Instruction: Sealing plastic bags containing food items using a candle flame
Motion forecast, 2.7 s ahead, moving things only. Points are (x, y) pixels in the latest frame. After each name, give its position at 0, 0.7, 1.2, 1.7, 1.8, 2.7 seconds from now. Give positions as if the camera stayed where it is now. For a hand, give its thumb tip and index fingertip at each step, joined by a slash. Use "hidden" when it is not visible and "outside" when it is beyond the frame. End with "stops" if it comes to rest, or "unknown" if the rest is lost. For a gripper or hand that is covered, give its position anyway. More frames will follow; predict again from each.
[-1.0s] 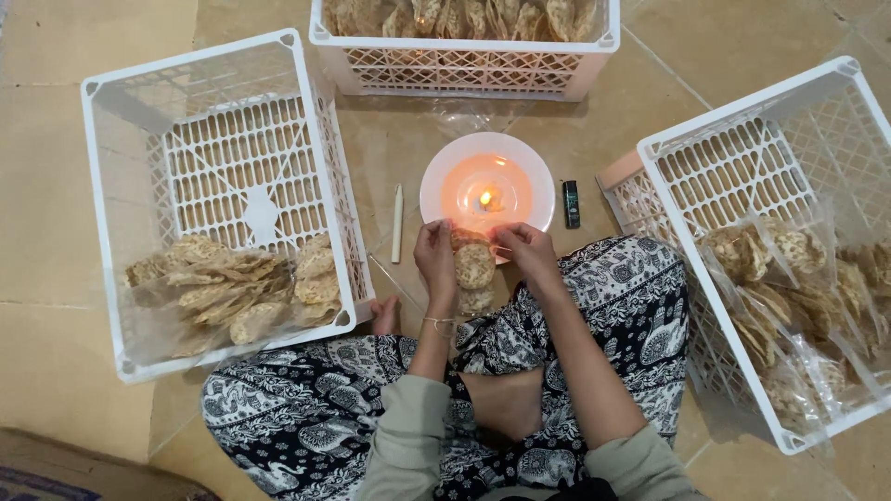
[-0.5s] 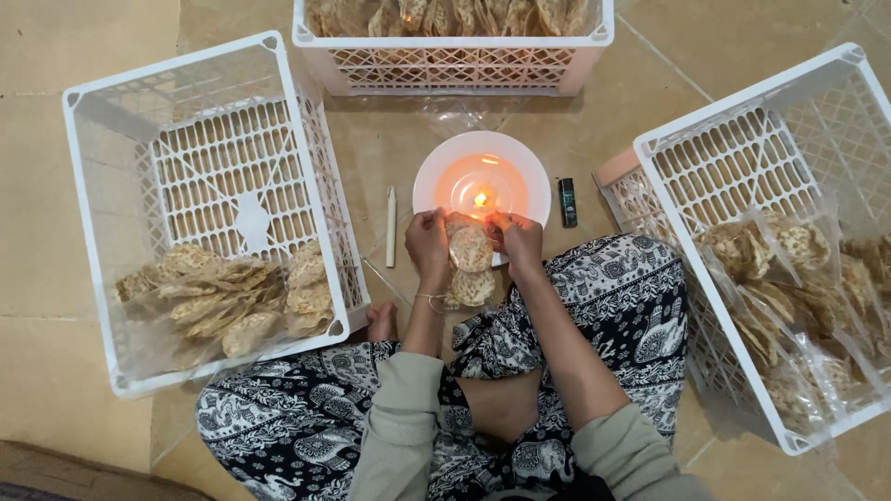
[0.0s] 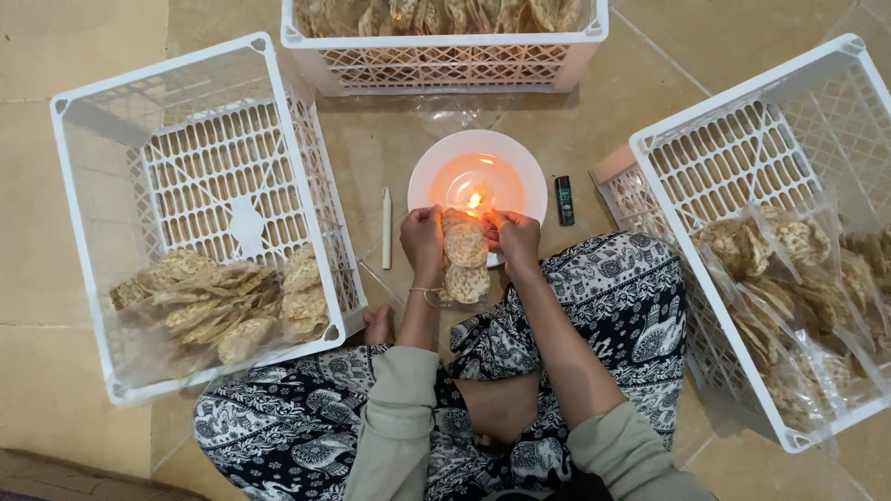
clear plastic bag of round chips: (465, 256) (472, 255) (476, 256) (479, 258) (482, 259) (472, 277)
left hand: (438, 209)/(437, 212) (446, 206)/(447, 210) (451, 204)/(451, 209) (456, 205)/(457, 209) (456, 205)/(455, 209) (447, 242)/(447, 240)
right hand: (490, 208)/(487, 215) (497, 208)/(492, 216) (500, 209)/(497, 215) (507, 214)/(503, 219) (508, 216)/(505, 222) (478, 246)/(481, 239)

